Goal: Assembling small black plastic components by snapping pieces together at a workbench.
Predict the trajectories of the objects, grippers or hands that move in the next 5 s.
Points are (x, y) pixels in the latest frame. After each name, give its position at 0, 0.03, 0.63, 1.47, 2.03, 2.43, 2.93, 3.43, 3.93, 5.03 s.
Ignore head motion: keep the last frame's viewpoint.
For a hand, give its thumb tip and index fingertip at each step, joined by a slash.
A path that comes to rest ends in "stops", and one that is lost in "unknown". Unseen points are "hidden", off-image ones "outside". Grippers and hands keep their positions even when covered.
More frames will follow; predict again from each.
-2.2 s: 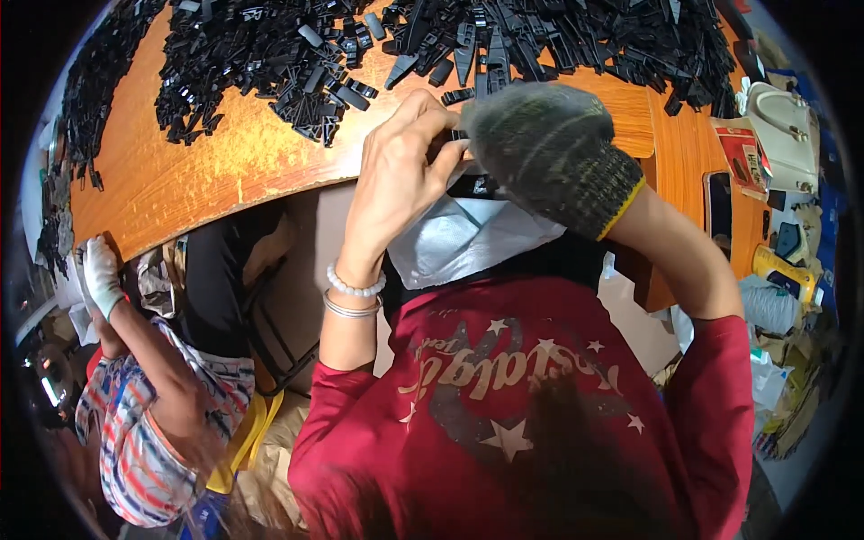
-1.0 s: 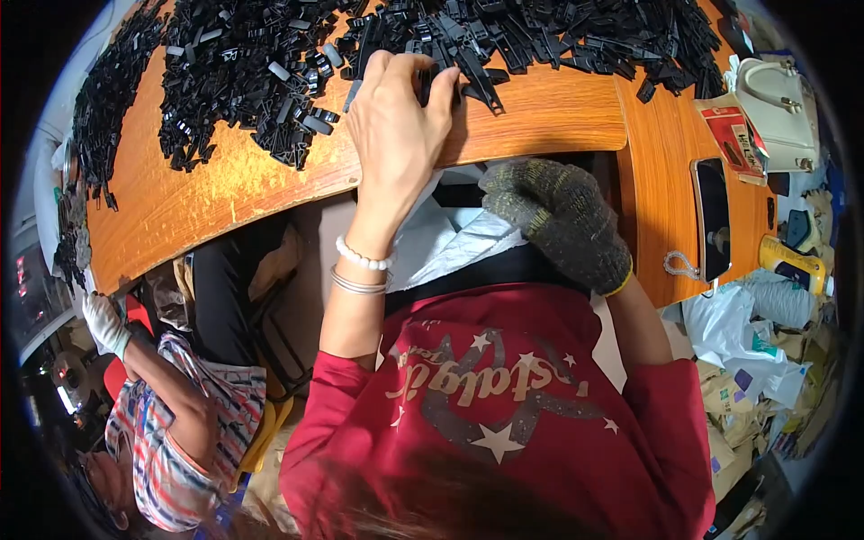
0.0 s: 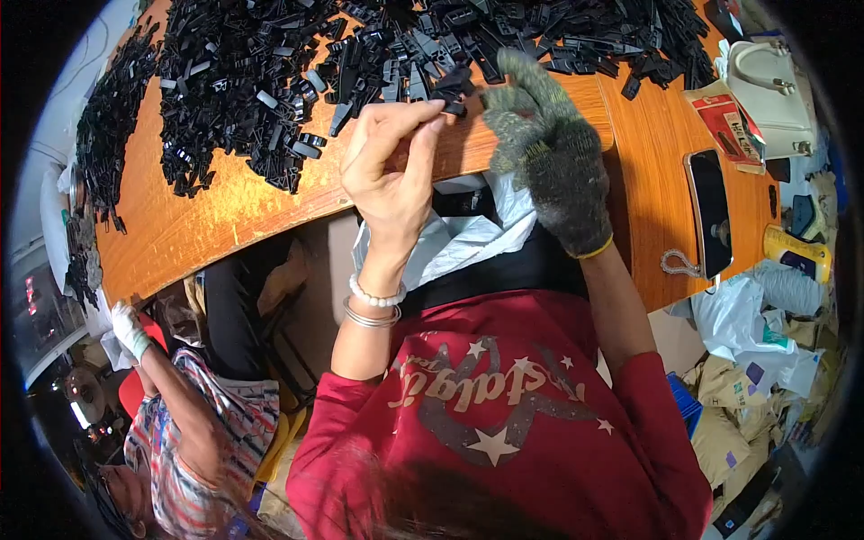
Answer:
black forked plastic piece: (452, 89) (455, 90) (479, 102) (508, 136) (476, 152) (472, 158) (468, 165) (492, 187) hidden hidden
small black plastic clip: hidden hidden hidden (444, 153) (450, 156) (451, 165) (432, 170) hidden hidden hidden
black forked plastic piece: hidden hidden hidden (424, 101) (424, 101) (424, 101) (424, 101) (424, 101) (432, 95) (509, 136)
left hand: (437, 120)/(442, 105) (438, 121)/(443, 107) (474, 130)/(502, 86) (450, 164)/(444, 148) (449, 168)/(442, 155) (449, 176)/(447, 157) (434, 181)/(429, 169) (469, 194)/(473, 193) (448, 120)/(412, 119) (467, 152)/(460, 141)
right hand: (502, 141)/(499, 96) (500, 140)/(497, 95) (513, 129)/(497, 84) (519, 151)/(516, 123) (508, 162)/(480, 134) (485, 186)/(468, 166) (504, 183)/(481, 152) (514, 199)/(496, 168) (502, 207)/(493, 172) (525, 154)/(522, 120)

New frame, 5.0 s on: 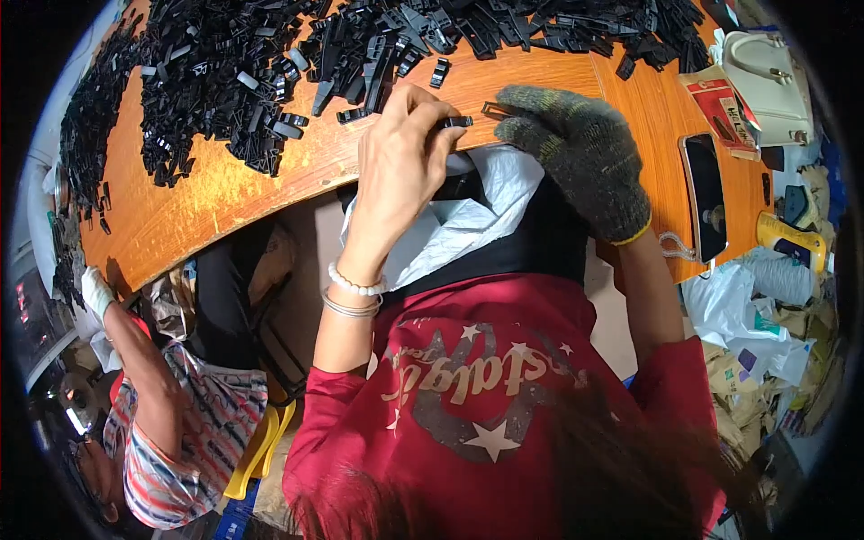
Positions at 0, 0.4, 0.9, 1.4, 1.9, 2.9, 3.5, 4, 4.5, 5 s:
black forked plastic piece: (499, 112) (488, 123) (492, 137) (496, 155) (501, 178) hidden hidden hidden hidden hidden
black forked plastic piece: hidden hidden hidden hidden hidden (518, 74) (496, 81) (487, 103) (476, 110) (466, 117)
small black plastic clip: (440, 73) (440, 73) (440, 73) (440, 73) (440, 73) (440, 73) (460, 103) (463, 105) (444, 112) (426, 119)
left hand: (455, 130)/(448, 118) (461, 134)/(454, 122) (458, 143)/(457, 129) (457, 131)/(450, 118) (472, 170)/(464, 159) (455, 112)/(460, 94) (454, 111)/(450, 96) (457, 113)/(457, 99) (460, 125)/(452, 115) (430, 131)/(427, 116)
right hand: (516, 131)/(512, 97) (522, 151)/(493, 113) (492, 154)/(470, 121) (500, 133)/(492, 107) (493, 192)/(477, 159) (493, 131)/(486, 94) (523, 124)/(505, 97) (530, 125)/(503, 90) (497, 134)/(456, 104) (505, 134)/(482, 95)

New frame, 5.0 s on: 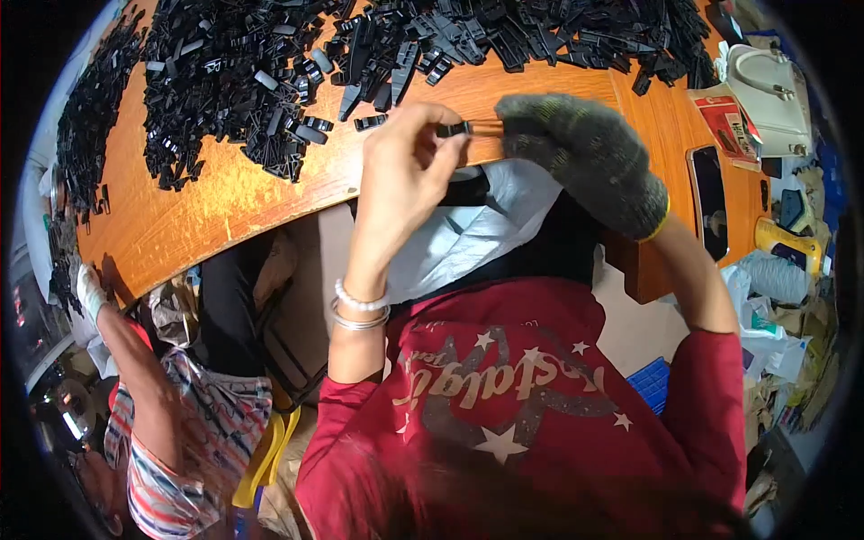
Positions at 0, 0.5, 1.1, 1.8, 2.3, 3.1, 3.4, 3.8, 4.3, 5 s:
black forked plastic piece: (490, 128) (510, 160) hidden hidden hidden hidden hidden hidden hidden hidden
black forked plastic piece: (404, 72) (404, 72) (390, 71) (518, 99) (520, 102) (511, 126) (507, 138) (500, 156) hidden hidden
small black plastic clip: (439, 70) (439, 70) (439, 70) (438, 68) (468, 101) (482, 133) (485, 134) (472, 165) hidden hidden
left hand: (454, 141)/(451, 126) (489, 155)/(475, 156) (384, 93)/(364, 90) (421, 82)/(423, 65) (464, 111)/(450, 102) (482, 146)/(480, 131) (484, 146)/(480, 134) (447, 166)/(463, 145) (465, 112)/(443, 106) (444, 66)/(440, 39)
right hand: (528, 146)/(507, 106) (521, 186)/(501, 155) (506, 181)/(496, 138) (542, 130)/(529, 106) (533, 129)/(532, 97) (516, 158)/(510, 134) (513, 158)/(498, 128) (540, 175)/(516, 131) (525, 221)/(511, 189) (529, 175)/(515, 161)

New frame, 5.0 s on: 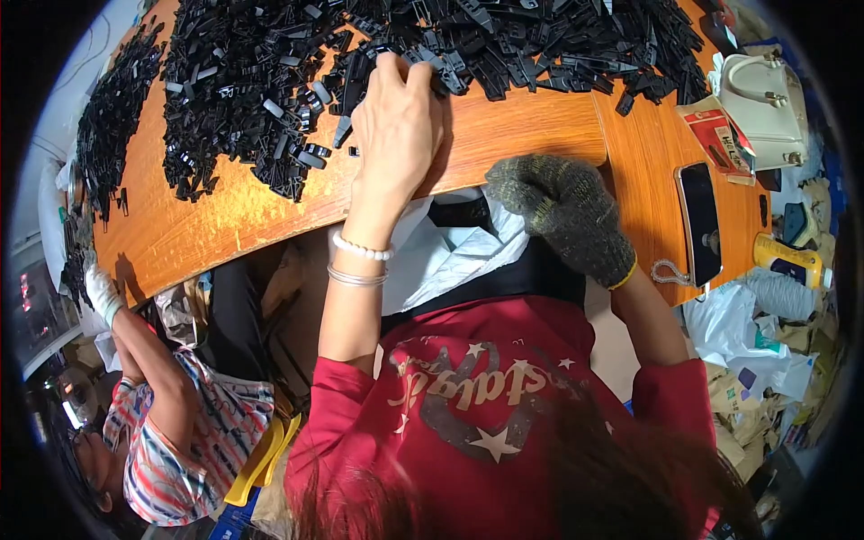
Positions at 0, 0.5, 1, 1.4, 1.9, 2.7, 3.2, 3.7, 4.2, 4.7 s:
black forked plastic piece: hidden (353, 71) (342, 56) (428, 111) (500, 130) (501, 139) (489, 140) (486, 146) (483, 153) (497, 193)
small black plastic clip: hidden hidden hidden hidden hidden (435, 132) (463, 143) (456, 149) (448, 157) hidden
left hand: (432, 97)/(426, 73) (353, 89)/(334, 95) (347, 77)/(338, 83) (404, 122)/(394, 104) (448, 153)/(450, 144) (445, 143)/(428, 141) (455, 143)/(451, 137) (456, 167)/(453, 144) (448, 168)/(443, 152) (468, 182)/(456, 176)
right hand: (505, 199)/(495, 186) (489, 200)/(470, 180) (447, 158)/(433, 127) (452, 139)/(433, 106) (514, 155)/(500, 137) (514, 160)/(499, 137) (505, 160)/(491, 129) (496, 176)/(472, 154) (504, 176)/(490, 140) (504, 219)/(481, 190)

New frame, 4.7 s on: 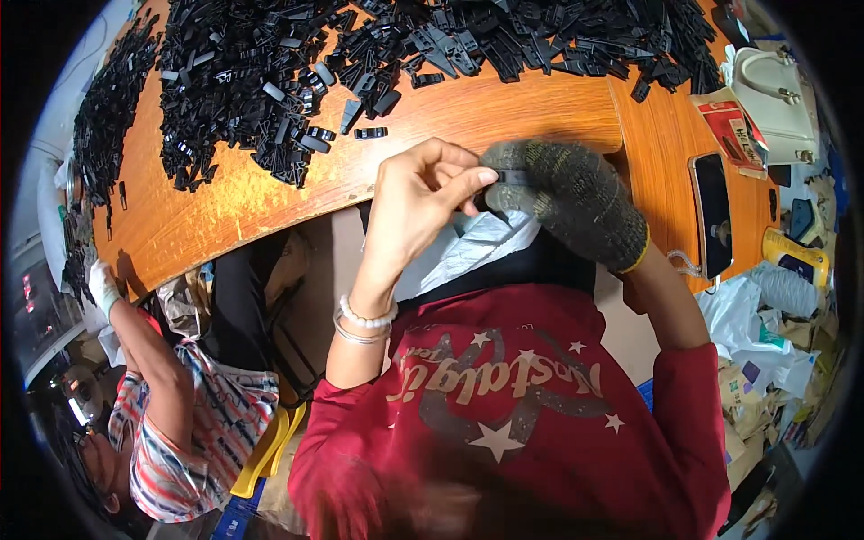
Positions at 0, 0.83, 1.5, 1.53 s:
small black plastic clip: (427, 80) (453, 116) (439, 139) (439, 139)
black forked plastic piece: (351, 115) (351, 115) (358, 88) (351, 80)
left hand: (481, 165)/(467, 158) (455, 121)/(446, 109) (344, 105)/(333, 112) (341, 102)/(329, 108)
right hand: (517, 204)/(493, 174) (507, 223)/(497, 195) (496, 214)/(498, 191) (495, 213)/(497, 189)

